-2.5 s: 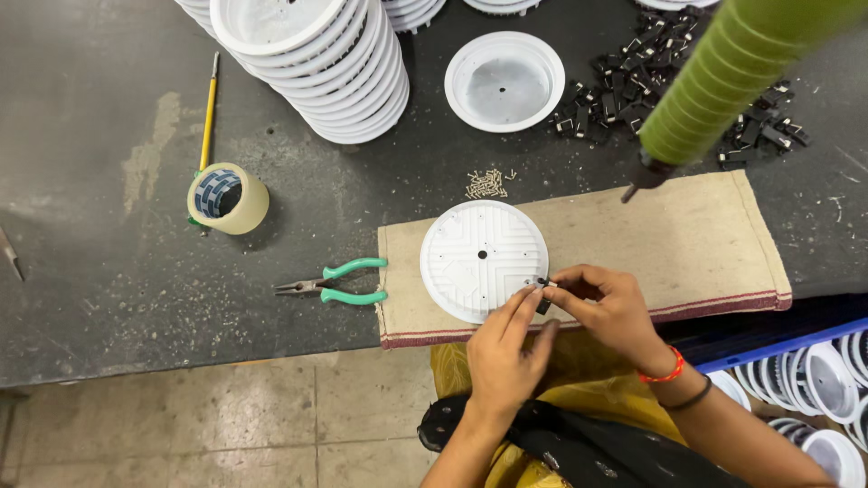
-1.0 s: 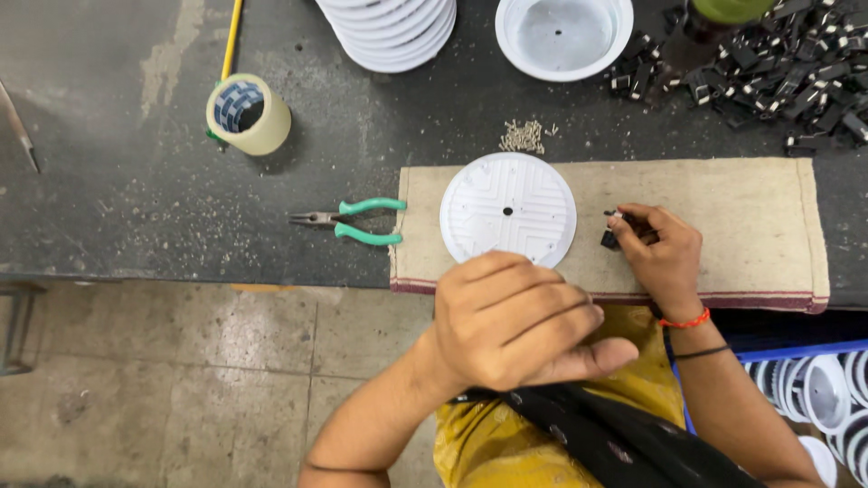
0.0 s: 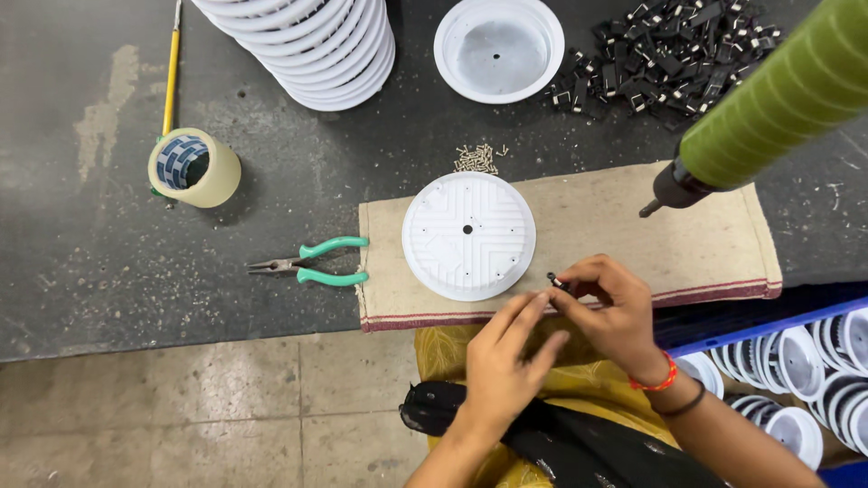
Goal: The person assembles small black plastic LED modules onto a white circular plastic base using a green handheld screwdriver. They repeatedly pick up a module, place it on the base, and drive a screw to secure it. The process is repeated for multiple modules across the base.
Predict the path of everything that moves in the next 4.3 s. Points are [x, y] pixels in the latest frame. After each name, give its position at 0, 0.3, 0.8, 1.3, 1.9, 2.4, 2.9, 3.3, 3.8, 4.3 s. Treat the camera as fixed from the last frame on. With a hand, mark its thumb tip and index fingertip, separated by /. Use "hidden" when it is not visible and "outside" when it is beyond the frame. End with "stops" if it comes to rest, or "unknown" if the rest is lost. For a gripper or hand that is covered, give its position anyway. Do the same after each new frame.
black plastic clip module with metal spring: [560, 285] [543, 284] [534, 287] [535, 288] [540, 293] [535, 303] [538, 314] [538, 333] [532, 329] [528, 313]
left hand: [558, 337]/[540, 299] [546, 305]/[535, 281] [528, 298]/[526, 281] [525, 297]/[521, 284] [529, 301]/[516, 296] [513, 311]/[512, 304] [514, 312]/[526, 306] [525, 341]/[527, 315] [531, 350]/[519, 327] [514, 338]/[505, 304]
right hand: [556, 294]/[563, 277] [561, 297]/[549, 276] [549, 288]/[541, 273] [553, 291]/[546, 280] [551, 289]/[546, 292] [556, 308]/[540, 301] [559, 313]/[547, 313] [555, 330]/[544, 325] [548, 326]/[536, 322] [546, 312]/[534, 312]

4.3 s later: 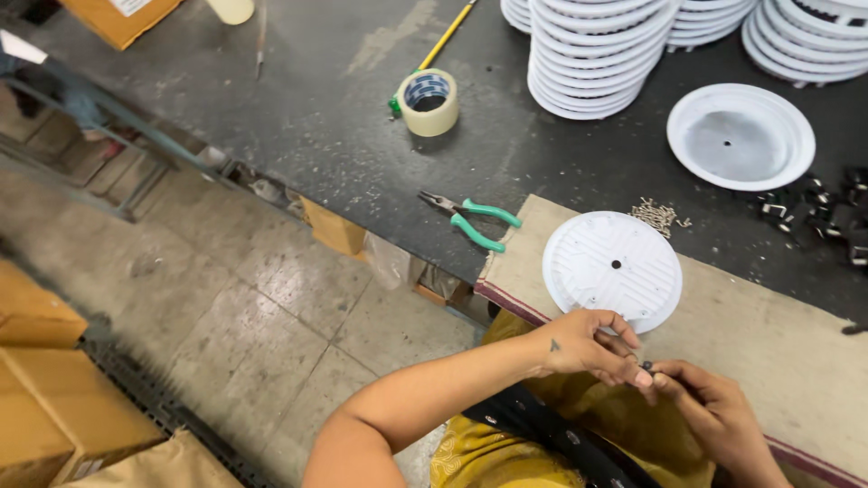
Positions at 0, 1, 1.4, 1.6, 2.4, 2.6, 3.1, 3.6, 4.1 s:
black plastic clip module with metal spring: [648, 370] [642, 349] [653, 330] [649, 331] [648, 326] [655, 323] [650, 331] [654, 338] hidden
left hand: [635, 376]/[632, 347] [634, 339]/[614, 307] [649, 316]/[648, 281] [647, 318]/[651, 284] [642, 301]/[646, 285] [647, 305]/[653, 285] [651, 310]/[654, 289] [649, 321]/[658, 293] [661, 315]/[668, 304]
right hand: [662, 382]/[646, 376] [630, 358]/[644, 350] [640, 334]/[661, 344] [636, 338]/[655, 347] [685, 316]/[680, 305] [667, 308]/[662, 299] [667, 315]/[668, 312] [634, 353]/[642, 338] [633, 357]/[645, 345]

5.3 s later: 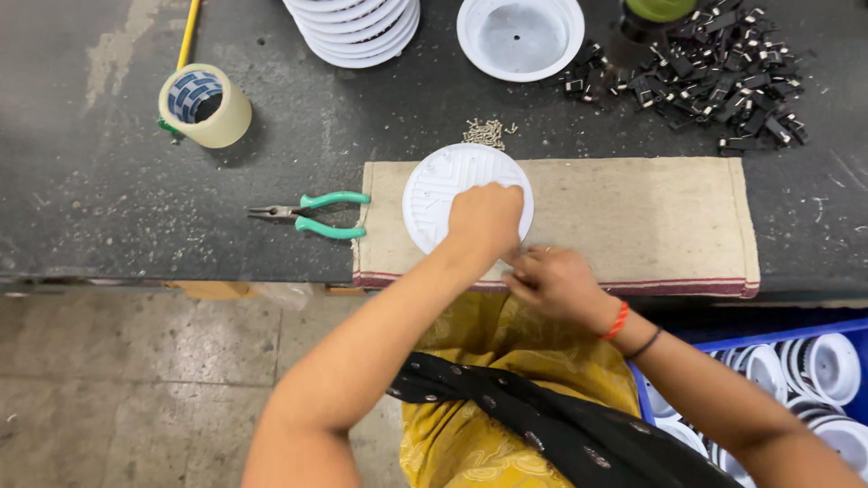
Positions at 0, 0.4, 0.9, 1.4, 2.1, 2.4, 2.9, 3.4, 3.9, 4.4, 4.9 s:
green electric screwdriver: [654, 14] [654, 14] [654, 14] [654, 14] [654, 14] [654, 14] [654, 14] [725, 84] [673, 133] [649, 145] [633, 154]
left hand: [509, 252]/[504, 216] [503, 242]/[494, 232] stops
right hand: [508, 276]/[502, 256] [588, 149]/[591, 134] [514, 131]/[519, 124] [511, 135]/[514, 132] [512, 241]/[509, 227] [517, 243]/[505, 231] [521, 250]/[507, 234] [666, 157]/[687, 126] [558, 166]/[583, 148] [544, 173]/[570, 159] [528, 190]/[555, 171]

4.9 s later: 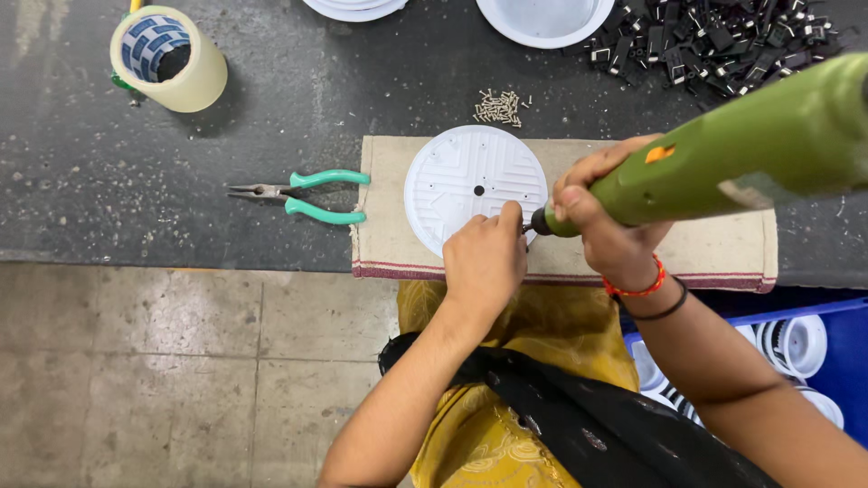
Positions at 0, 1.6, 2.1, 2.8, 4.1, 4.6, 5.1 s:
green electric screwdriver: [719, 159] outside outside outside outside outside [776, 92]
left hand: [520, 240]/[511, 228] [471, 215]/[459, 211] [461, 214]/[450, 210] [486, 213]/[474, 201] [496, 220]/[472, 205] [487, 212]/[468, 199] [530, 255]/[476, 181]

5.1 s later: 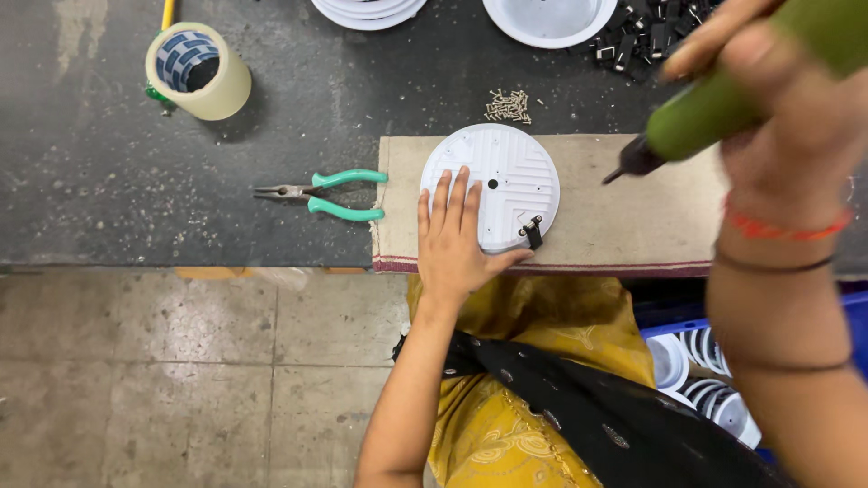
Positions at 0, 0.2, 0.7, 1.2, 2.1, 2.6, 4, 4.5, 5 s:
black plastic clip module with metal spring: [532, 233] [532, 233] [532, 233] [532, 233] [567, 249] [564, 253] [504, 240] [438, 239] [443, 191]
white circular plastic base: [491, 187] [491, 187] [491, 187] [491, 187] [507, 228] [509, 229] [525, 225] [491, 217] [489, 190]
green electric screwdriver: [753, 84] [728, 99] [707, 147] [696, 188] [797, 34] [821, 59] stops
left hand: [530, 256]/[475, 184] [529, 254]/[475, 183] [528, 253]/[477, 182] [529, 252]/[479, 183] [541, 301]/[517, 237] [545, 316]/[533, 248] [426, 250]/[443, 191] [436, 264]/[435, 218] [485, 172]/[446, 141]
right hand: [682, 86]/[709, 62] [608, 149]/[634, 130] [574, 182]/[598, 168] [542, 215]/[566, 194] [706, 93]/[749, 32] [572, 284]/[566, 241] [565, 258]/[552, 227] [532, 242]/[543, 194] [676, 218]/[677, 160]

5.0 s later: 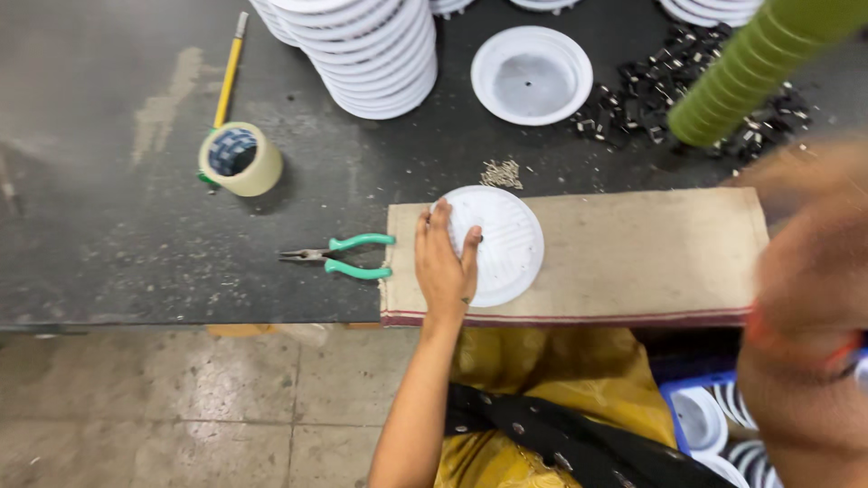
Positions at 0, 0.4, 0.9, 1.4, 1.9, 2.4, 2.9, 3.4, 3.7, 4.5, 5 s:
black plastic clip module with metal spring: [444, 246] [447, 213] stops
green electric screwdriver: [753, 65] [724, 90] [708, 172] [688, 203] [679, 208] [670, 206] [682, 211] [673, 216] [677, 225] [716, 175] [758, 170]
left hand: [479, 230]/[444, 204] [508, 235]/[465, 208] [534, 234]/[473, 208] [520, 231]/[471, 208] [515, 234]/[473, 212] [514, 232]/[471, 210] [509, 232]/[473, 210] [505, 232]/[473, 210] [506, 233]/[474, 210] [575, 295]/[522, 298] [626, 321]/[555, 319]
right hand: [634, 271]/[631, 222] [718, 56]/[719, 37] [585, 215]/[601, 199] [567, 238]/[585, 215] [570, 234]/[588, 213] [560, 235]/[578, 214] [569, 242]/[587, 223] [566, 244]/[583, 224] [558, 252]/[575, 232] [649, 190]/[667, 177] [693, 198]/[731, 170]

